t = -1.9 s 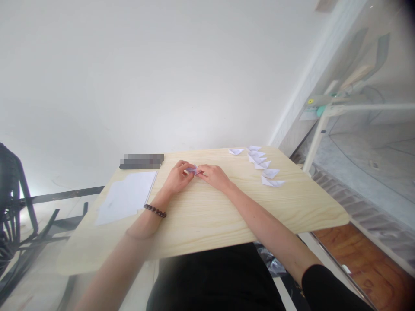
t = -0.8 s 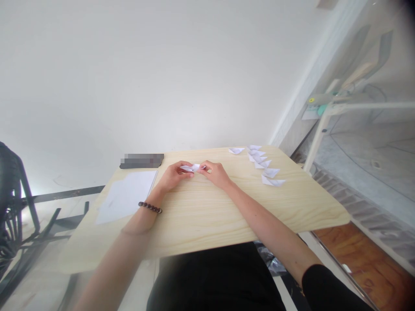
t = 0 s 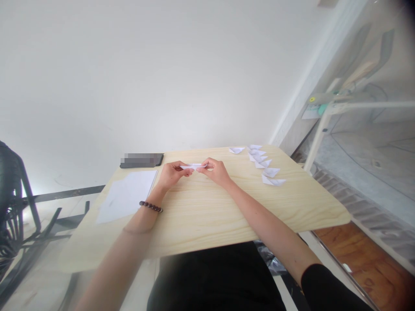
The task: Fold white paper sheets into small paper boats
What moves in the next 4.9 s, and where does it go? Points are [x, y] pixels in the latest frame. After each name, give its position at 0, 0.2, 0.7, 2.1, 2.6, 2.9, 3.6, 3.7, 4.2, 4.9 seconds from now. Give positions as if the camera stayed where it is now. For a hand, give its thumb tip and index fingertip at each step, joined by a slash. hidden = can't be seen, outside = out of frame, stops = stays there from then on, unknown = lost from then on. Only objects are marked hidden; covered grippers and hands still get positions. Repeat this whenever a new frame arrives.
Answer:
right hand: [199, 170]/[202, 169] [200, 169]/[202, 169] [201, 168]/[201, 167] [198, 175]/[196, 176] [200, 174]/[199, 175] [200, 174]/[199, 174] stops

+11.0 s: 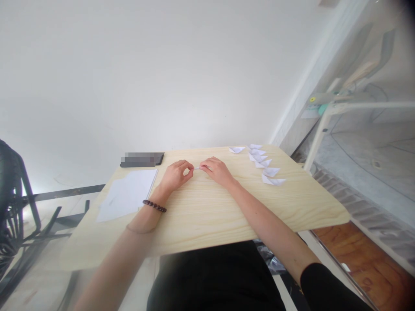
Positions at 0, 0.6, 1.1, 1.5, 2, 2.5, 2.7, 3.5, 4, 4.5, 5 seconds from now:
right hand: [201, 169]/[200, 168] [201, 170]/[200, 170] [201, 171]/[199, 171] [201, 172]/[198, 172] [202, 170]/[201, 174] [202, 172]/[199, 173] [201, 173]/[200, 176] [200, 173]/[200, 177] [201, 173]/[199, 178] [202, 171]/[201, 175] [202, 170]/[201, 174]

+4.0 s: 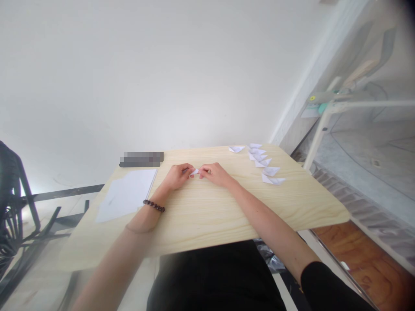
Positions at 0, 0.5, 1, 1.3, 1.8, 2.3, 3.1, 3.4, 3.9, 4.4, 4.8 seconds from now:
right hand: [201, 173]/[199, 177] [202, 171]/[201, 175] [202, 170]/[201, 173] [201, 169]/[200, 173] [204, 167]/[203, 170] [205, 164]/[205, 168] [207, 164]/[206, 168] [206, 165]/[201, 163] [204, 171]/[201, 170] stops

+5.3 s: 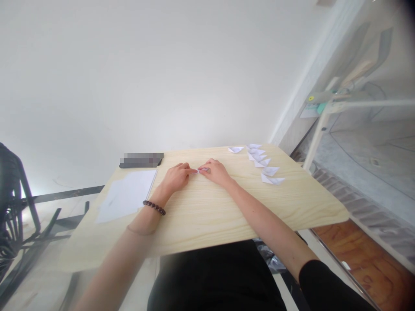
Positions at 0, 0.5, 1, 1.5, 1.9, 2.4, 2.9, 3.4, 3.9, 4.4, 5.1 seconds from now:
left hand: [187, 174]/[198, 172] [186, 174]/[194, 174] [189, 174]/[192, 175] [190, 173]/[192, 170] [193, 173]/[193, 173] [196, 175]/[195, 173] [197, 177]/[195, 174] [193, 172]/[191, 171] [185, 170]/[189, 169] [188, 170]/[191, 169] [194, 176]/[194, 171]

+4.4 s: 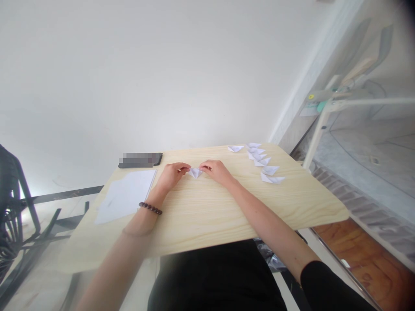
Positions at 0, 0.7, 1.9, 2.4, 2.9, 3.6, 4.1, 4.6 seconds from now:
white folded paper boat: [195, 173] [195, 173] [196, 174] [194, 170] [194, 169] [195, 168] [196, 168] [226, 156]
left hand: [188, 170]/[191, 169] [194, 176]/[194, 170] [196, 177]/[195, 174] [190, 172]/[189, 167] [187, 170]/[186, 169] [187, 169]/[187, 169] [187, 168]/[187, 169] [193, 172]/[195, 170]
right hand: [202, 169]/[199, 170] [201, 171]/[198, 170] [199, 176]/[198, 173] [203, 171]/[203, 169] [205, 166]/[203, 167] [205, 165]/[203, 167] [207, 164]/[205, 166] [237, 151]/[236, 153]

